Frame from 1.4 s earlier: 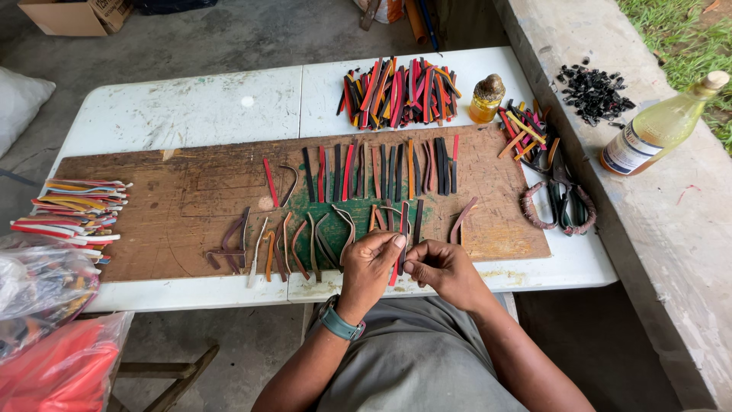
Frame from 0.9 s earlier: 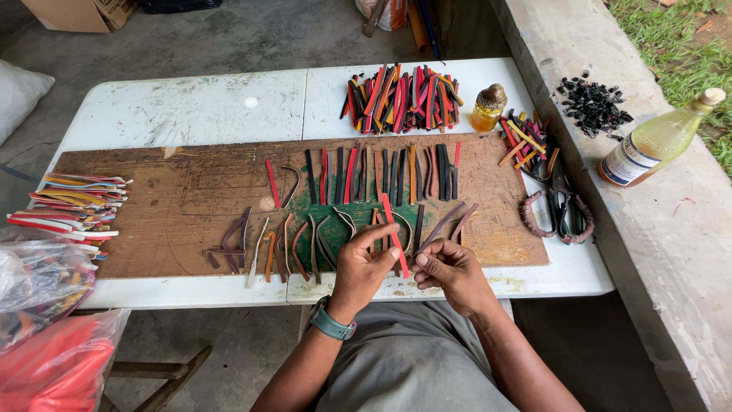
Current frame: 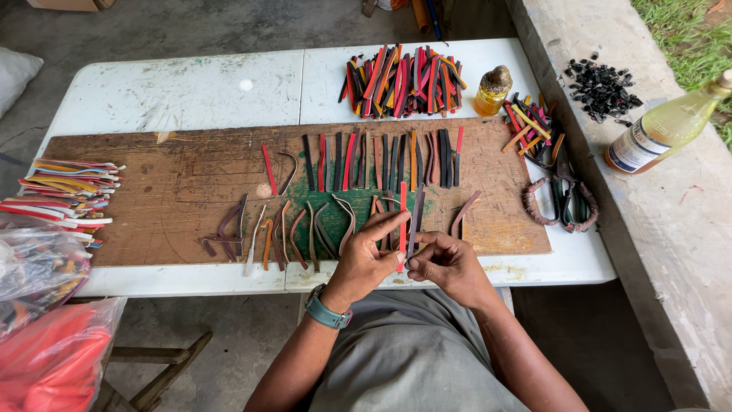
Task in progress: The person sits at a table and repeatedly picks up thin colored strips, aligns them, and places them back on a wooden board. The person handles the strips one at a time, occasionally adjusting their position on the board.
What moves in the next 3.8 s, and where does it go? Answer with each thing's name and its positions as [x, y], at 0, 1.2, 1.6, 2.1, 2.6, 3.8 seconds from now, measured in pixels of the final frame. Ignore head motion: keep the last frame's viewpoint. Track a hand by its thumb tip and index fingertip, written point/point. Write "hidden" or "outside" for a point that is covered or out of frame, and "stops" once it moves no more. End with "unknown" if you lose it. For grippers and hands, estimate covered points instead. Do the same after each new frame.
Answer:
red strip: [403, 227] [403, 220] [399, 224] [401, 224] [407, 227] [409, 251]
black strip: [415, 227] [416, 224] [406, 234] [413, 229] [415, 234] [413, 253]
left hand: [401, 251]/[409, 210] [403, 255]/[408, 206] [398, 249]/[403, 210] [403, 248]/[403, 208] [408, 255]/[414, 215] [408, 249]/[412, 236]
right hand: [416, 263]/[412, 238] [412, 264]/[412, 238] [414, 263]/[413, 240] [417, 256]/[420, 235] [421, 258]/[424, 228] [420, 256]/[427, 228]

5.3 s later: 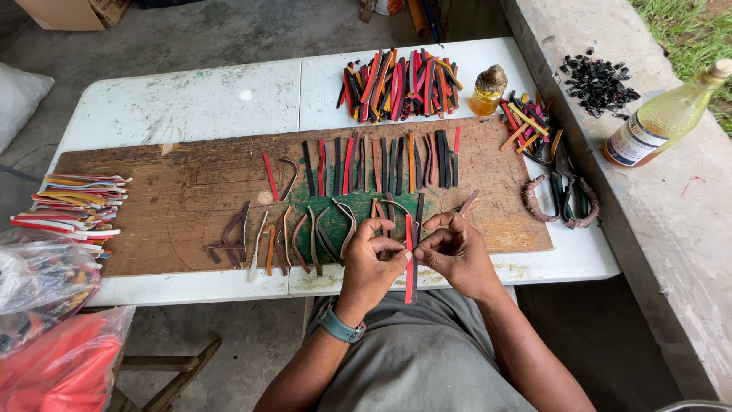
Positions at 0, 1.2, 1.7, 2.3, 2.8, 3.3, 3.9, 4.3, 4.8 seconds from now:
red strip: [408, 260] [413, 267] [413, 267] [412, 266] [410, 264] [413, 266] [417, 256] [417, 257] [416, 240]
black strip: [414, 261] [419, 269] [418, 269] [416, 267] [415, 265] [418, 268] [424, 258] [423, 258] [422, 242]
left hand: [409, 252]/[393, 226] [409, 241]/[398, 227] [409, 235]/[412, 233] [409, 239]/[409, 238] [412, 239]/[410, 239] [411, 244]/[404, 222] [415, 244]/[401, 220] [416, 240]/[402, 228] [416, 246]/[398, 222]
right hand: [420, 254]/[427, 227] [424, 242]/[434, 223] [426, 235]/[421, 235] [425, 237]/[421, 236] [423, 241]/[424, 239] [426, 241]/[428, 222] stops

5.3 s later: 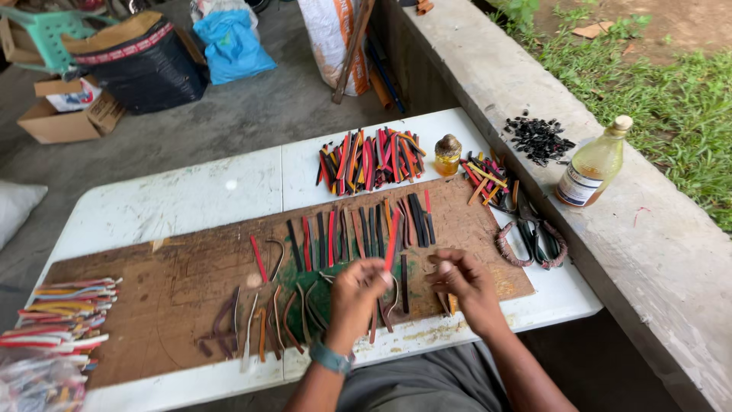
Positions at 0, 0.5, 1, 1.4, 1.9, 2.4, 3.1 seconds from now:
red strip: [392, 240] [365, 138] [339, 157] stops
black strip: [398, 241] [375, 137] hidden hidden hidden hidden hidden
half-red, half-black strip: [430, 215] [430, 215] [430, 215] [462, 190] [370, 308] [359, 309] [389, 322]
left hand: [388, 277]/[386, 265] [381, 159]/[366, 149] [314, 285]/[306, 272] [304, 293]/[298, 282] [358, 306]/[365, 302] [348, 310]/[353, 306] [365, 327]/[366, 324]
right hand: [446, 267]/[440, 257] [507, 251]/[504, 247] [452, 212]/[458, 208] [458, 179]/[460, 180] [362, 313]/[368, 274] [368, 335]/[365, 315] [397, 326]/[393, 314]

